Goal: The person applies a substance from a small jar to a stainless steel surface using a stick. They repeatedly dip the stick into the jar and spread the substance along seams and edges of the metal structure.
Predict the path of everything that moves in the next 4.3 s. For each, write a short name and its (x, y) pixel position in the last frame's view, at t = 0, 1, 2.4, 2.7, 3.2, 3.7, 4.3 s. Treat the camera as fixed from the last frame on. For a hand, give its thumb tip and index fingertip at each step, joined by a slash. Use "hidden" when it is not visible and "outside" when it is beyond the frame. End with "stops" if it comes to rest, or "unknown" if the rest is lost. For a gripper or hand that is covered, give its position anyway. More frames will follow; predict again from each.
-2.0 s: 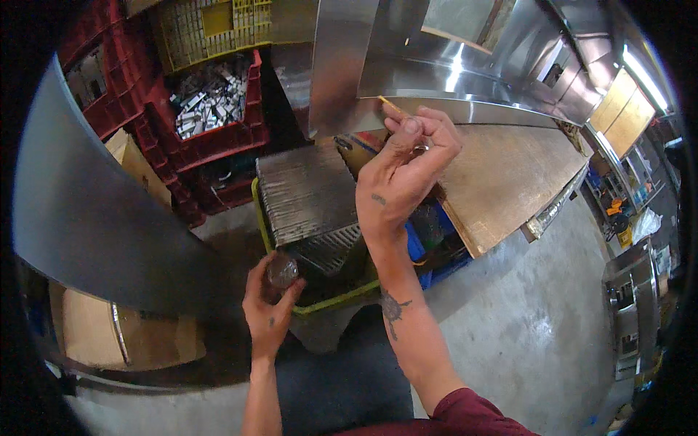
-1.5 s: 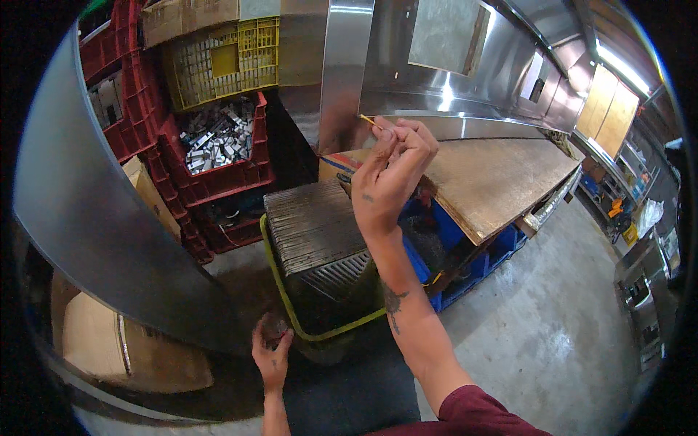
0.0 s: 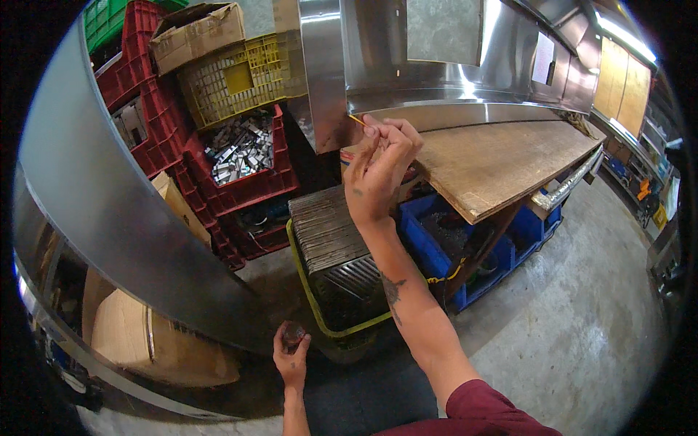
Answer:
small clear jar with red label: (292, 336) (292, 336) (291, 328) (291, 318) (296, 316) (285, 338) (292, 348)
thin yellow stick: (358, 121) (354, 121) (324, 213) (298, 311) (299, 302) (361, 125) (350, 126)
left hand: (306, 338)/(288, 324) (306, 337)/(286, 324) (306, 332)/(284, 315) (301, 330)/(279, 301) (304, 329)/(283, 299) (302, 339)/(279, 323) (308, 348)/(286, 334)
right hand: (363, 130)/(375, 121) (364, 127)/(374, 124) (341, 217)/(348, 212) (311, 310)/(309, 302) (315, 301)/(314, 293) (373, 136)/(382, 133) (362, 132)/(372, 132)

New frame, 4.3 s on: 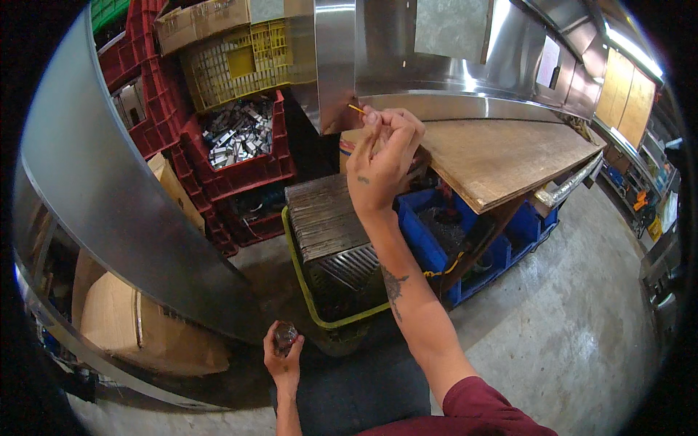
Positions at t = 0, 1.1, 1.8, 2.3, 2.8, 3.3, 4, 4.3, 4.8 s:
small clear jar with red label: (285, 338) (284, 337) (291, 291) (290, 292) (280, 317) (284, 329) (286, 330) (281, 318) (290, 292)
thin yellow stick: (358, 110) (356, 157) (320, 223) (299, 266) (359, 114) (352, 116) (355, 115) (333, 191) (337, 183)
left hand: (301, 338)/(278, 323) (300, 337)/(277, 322) (297, 310)/(279, 272) (299, 307)/(277, 274) (297, 322)/(272, 303) (299, 332)/(274, 315) (301, 333)/(277, 316) (295, 323)/(272, 303) (297, 312)/(278, 273)
right hand: (369, 117)/(380, 117) (368, 152)/(378, 149) (303, 289)/(300, 279) (317, 264)/(319, 255) (369, 123)/(380, 124) (362, 123)/(375, 122) (365, 123)/(376, 122) (347, 202)/(355, 198) (303, 293)/(303, 283)

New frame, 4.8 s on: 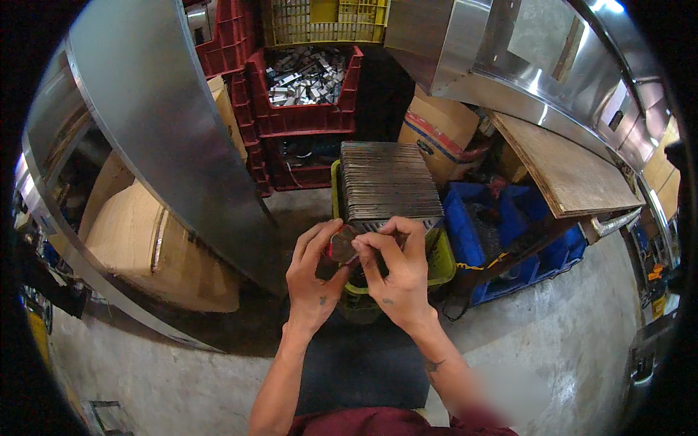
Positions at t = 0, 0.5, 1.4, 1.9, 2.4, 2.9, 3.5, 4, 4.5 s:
small clear jar with red label: (341, 245) (322, 257) (318, 281) (316, 282) (325, 250) (335, 249) (318, 260) stops
thin yellow stick: (430, 147) (437, 141) (453, 92) (455, 94) (366, 223) (410, 161) (454, 97) (444, 95) (445, 98)
left hand: (340, 268)/(336, 222) (335, 270)/(318, 238) (333, 292)/(314, 264) (331, 291)/(312, 263) (334, 269)/(319, 229) (337, 267)/(328, 223) (331, 272)/(312, 242) stops
right hand: (359, 249)/(364, 238) (449, 155)/(458, 156) (465, 101)/(472, 106) (468, 103)/(475, 107) (382, 228)/(391, 219) (356, 245)/(358, 236) (460, 106)/(471, 109) stops

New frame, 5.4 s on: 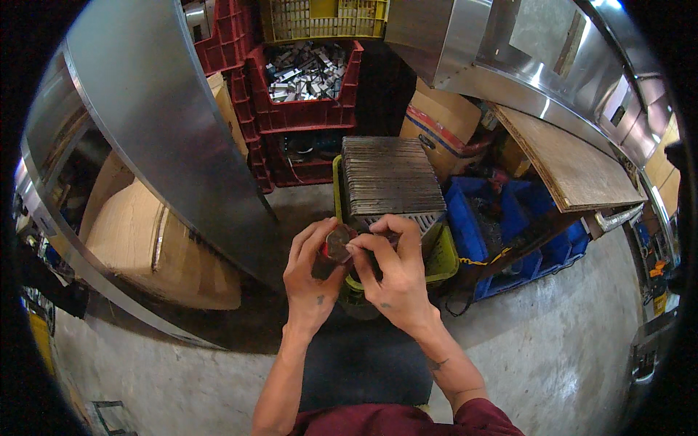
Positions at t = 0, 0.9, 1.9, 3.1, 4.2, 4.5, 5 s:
small clear jar with red label: (338, 244) (322, 255) (315, 259) (314, 258) hidden hidden hidden
thin yellow stick: hidden (449, 98) (444, 94) (418, 123) hidden hidden hidden
left hand: (341, 264)/(331, 220) (337, 266)/(315, 235) (330, 270)/(309, 239) (331, 269)/(310, 238) unknown
right hand: (356, 254)/(359, 240) (462, 109)/(470, 112) (448, 100)/(459, 103) (434, 129)/(442, 130) unknown

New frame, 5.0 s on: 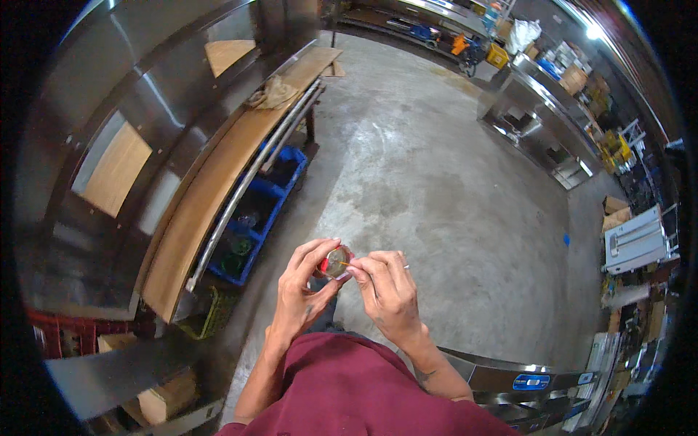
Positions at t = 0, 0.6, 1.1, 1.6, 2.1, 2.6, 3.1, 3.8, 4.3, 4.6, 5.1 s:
small clear jar with red label: (336, 263) (388, 83) (384, 28) (339, 6) (328, 3) stops
thin yellow stick: (346, 264) (384, 68) (394, 18) outside outside outside stops
left hand: (342, 278)/(336, 240) (391, 95)/(392, 72) (390, 35)/(382, 22) (348, 8)/(335, 2) (336, 5)/(322, 0) stops
right hand: (353, 268)/(357, 261) (396, 84)/(399, 77) (398, 20)/(400, 17) outside outside outside stops

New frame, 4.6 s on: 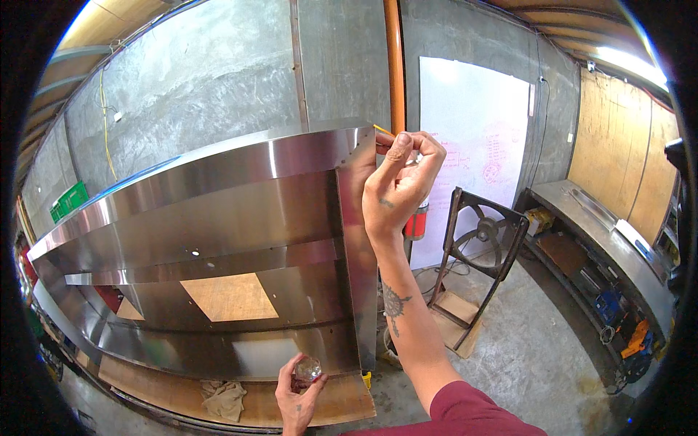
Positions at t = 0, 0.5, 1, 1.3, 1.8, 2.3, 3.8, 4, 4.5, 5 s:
small clear jar with red label: (306, 371) (310, 372) (294, 348) (299, 348) (293, 346) (292, 354) stops
thin yellow stick: (384, 131) (385, 129) (317, 330) (321, 318) (327, 298) (390, 144) (377, 142) (386, 145) (371, 155) (371, 151)
left hand: (325, 378)/(300, 355) (326, 380)/(302, 356) (312, 359)/(285, 331) (311, 361)/(288, 330) (310, 358)/(286, 330) (308, 364)/(285, 337) stops
right hand: (397, 136)/(401, 139) (401, 136)/(405, 137) (328, 328)/(335, 324) (307, 347)/(307, 339) (340, 297)/(348, 295) (401, 153)/(411, 155) (387, 150)/(397, 153) (391, 153)/(402, 159) (382, 163)/(391, 166) (380, 160)/(389, 160)

